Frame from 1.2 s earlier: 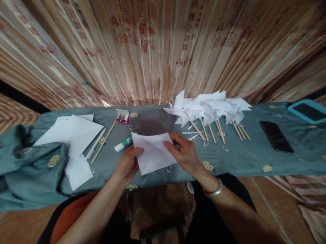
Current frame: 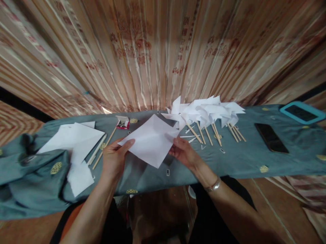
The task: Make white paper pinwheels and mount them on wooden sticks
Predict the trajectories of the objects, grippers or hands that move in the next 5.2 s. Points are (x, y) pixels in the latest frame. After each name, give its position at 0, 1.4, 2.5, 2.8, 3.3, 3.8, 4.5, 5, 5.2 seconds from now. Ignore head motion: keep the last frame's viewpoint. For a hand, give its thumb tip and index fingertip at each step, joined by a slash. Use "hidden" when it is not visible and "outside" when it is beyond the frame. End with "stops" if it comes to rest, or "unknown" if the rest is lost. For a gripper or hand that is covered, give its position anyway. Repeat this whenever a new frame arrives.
white paper square with diagonal creases: (152, 140) (132, 118) (132, 115) (133, 112) (145, 119) (147, 119) (147, 119) (149, 122) (153, 123)
scissors with pale green handles: hidden (175, 152) (165, 155) (169, 157) stops
left hand: (136, 140)/(133, 138) (117, 123)/(111, 124) (118, 123)/(113, 121) (119, 123)/(115, 120) (133, 126)/(129, 122) (134, 127)/(130, 124) (134, 126)/(130, 124) (137, 127)/(133, 126) (140, 129)/(136, 126)
right hand: (172, 140)/(167, 137) (181, 156)/(175, 149) (167, 156)/(163, 157) (175, 164)/(161, 155) (172, 166)/(159, 158) (171, 164)/(160, 157) (168, 165)/(161, 157) (168, 163)/(161, 156) (168, 161)/(162, 155)

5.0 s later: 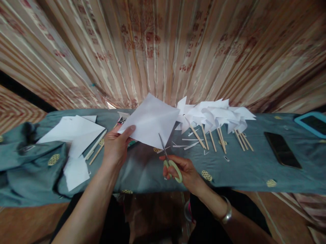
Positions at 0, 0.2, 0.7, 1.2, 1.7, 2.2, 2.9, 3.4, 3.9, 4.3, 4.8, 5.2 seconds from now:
white paper square with diagonal creases: (151, 121) (155, 124) (154, 124) (159, 126) stops
left hand: (137, 126)/(133, 124) (140, 128)/(137, 125) (139, 128)/(136, 125) (145, 129)/(142, 127) (145, 130)/(142, 127) (145, 130)/(142, 128) stops
right hand: (167, 169)/(160, 159) (168, 167)/(161, 158) (165, 167)/(161, 159) (168, 163)/(165, 160) (168, 164)/(165, 160) (168, 162)/(165, 160) (168, 163)/(165, 160) (169, 163)/(168, 162) (168, 163)/(166, 154) stops

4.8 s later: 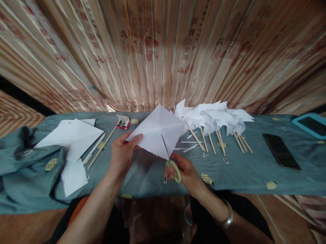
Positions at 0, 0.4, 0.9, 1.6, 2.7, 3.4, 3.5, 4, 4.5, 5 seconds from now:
white paper square with diagonal creases: (159, 130) (159, 130) (158, 128) (155, 127) (157, 129) (158, 135) (157, 132) (151, 123) (161, 131) (160, 131)
scissors with pale green handles: (170, 161) (170, 161) (169, 162) (168, 166) (170, 164) (169, 162) (169, 163) (166, 168) (171, 161) (170, 160)
left hand: (144, 135)/(141, 132) (145, 136)/(142, 133) (143, 133)/(140, 132) (143, 133)/(140, 131) (143, 134)/(141, 132) (144, 135)/(140, 133) (143, 133)/(139, 131) (139, 131)/(135, 128) (147, 136)/(144, 134) (146, 136)/(143, 133)
right hand: (166, 169)/(164, 158) (167, 168)/(164, 159) (166, 170)/(164, 160) (163, 174)/(161, 160) (164, 172)/(163, 158) (166, 168)/(163, 166) (165, 169)/(161, 163) (163, 175)/(158, 166) (166, 167)/(163, 166) (165, 168)/(165, 167)

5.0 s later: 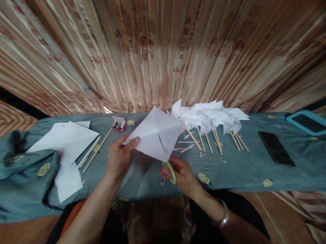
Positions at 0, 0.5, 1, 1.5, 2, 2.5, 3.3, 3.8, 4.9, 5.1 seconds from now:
white paper square with diagonal creases: (155, 132) (155, 132) (155, 133) (156, 134) (153, 134) (138, 127) (166, 130) (127, 139) (116, 123) (122, 122)
scissors with pale green handles: (166, 161) (166, 161) (166, 161) (166, 161) (164, 164) (189, 170) (191, 137) (158, 144) (148, 175) (150, 172)
left hand: (141, 138)/(138, 135) (140, 138)/(138, 135) (140, 138)/(137, 136) (141, 138)/(138, 136) (138, 136)/(135, 133) (124, 134)/(120, 131) (150, 174)/(150, 143) (137, 156)/(132, 145) (125, 135)/(113, 124) (131, 134)/(121, 123)
right hand: (161, 170)/(162, 168) (160, 171)/(160, 166) (159, 170)/(162, 168) (160, 170)/(163, 170) (159, 174)/(158, 167) (185, 186)/(176, 170) (174, 145)/(180, 133) (141, 153)/(150, 141) (139, 191)/(137, 177) (142, 187)/(140, 174)

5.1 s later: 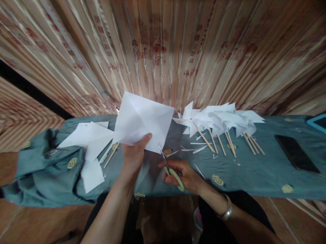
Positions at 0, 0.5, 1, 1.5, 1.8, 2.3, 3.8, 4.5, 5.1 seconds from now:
white paper square with diagonal creases: (143, 122) (147, 123) (147, 123) (145, 123) (145, 124) (147, 125) (154, 129) (158, 130) (159, 131)
scissors with pale green handles: (169, 168) (170, 167) (170, 167) (169, 166) (169, 165) (169, 164) (172, 163) (173, 162) (174, 161)
left hand: (151, 133)/(142, 122) (155, 135)/(145, 124) (155, 135)/(144, 125) (154, 134)/(144, 124) (153, 134)/(144, 124) (156, 135)/(146, 126) (160, 140)/(153, 133) (163, 142)/(156, 136) (164, 143)/(157, 136)
right hand: (164, 180)/(158, 170) (164, 179)/(160, 169) (164, 179)/(160, 169) (164, 179)/(161, 169) (163, 178)/(161, 168) (164, 176)/(162, 167) (165, 177)/(169, 175) (167, 173)/(171, 173) (167, 171)/(169, 172)

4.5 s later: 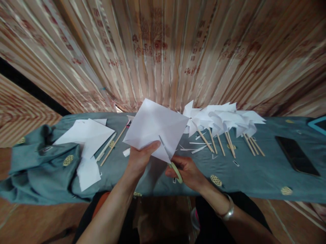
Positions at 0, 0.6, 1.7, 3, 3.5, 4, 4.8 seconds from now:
white paper square with diagonal creases: (156, 129) (157, 130) (154, 130) (183, 131) (162, 131) (152, 124) (154, 126)
scissors with pale green handles: (171, 161) (172, 161) (171, 164) (204, 138) (189, 145) (178, 168) (178, 166)
left hand: (161, 140)/(153, 135) (162, 142)/(155, 135) (159, 140)/(152, 131) (161, 143)/(172, 144) (169, 143)/(162, 135) (161, 138)/(152, 127) (163, 140)/(155, 132)
right hand: (164, 173)/(168, 173) (164, 171)/(166, 171) (165, 179)/(165, 171) (193, 139)/(191, 136) (180, 150)/(178, 148) (173, 180)/(168, 172) (174, 180)/(169, 172)

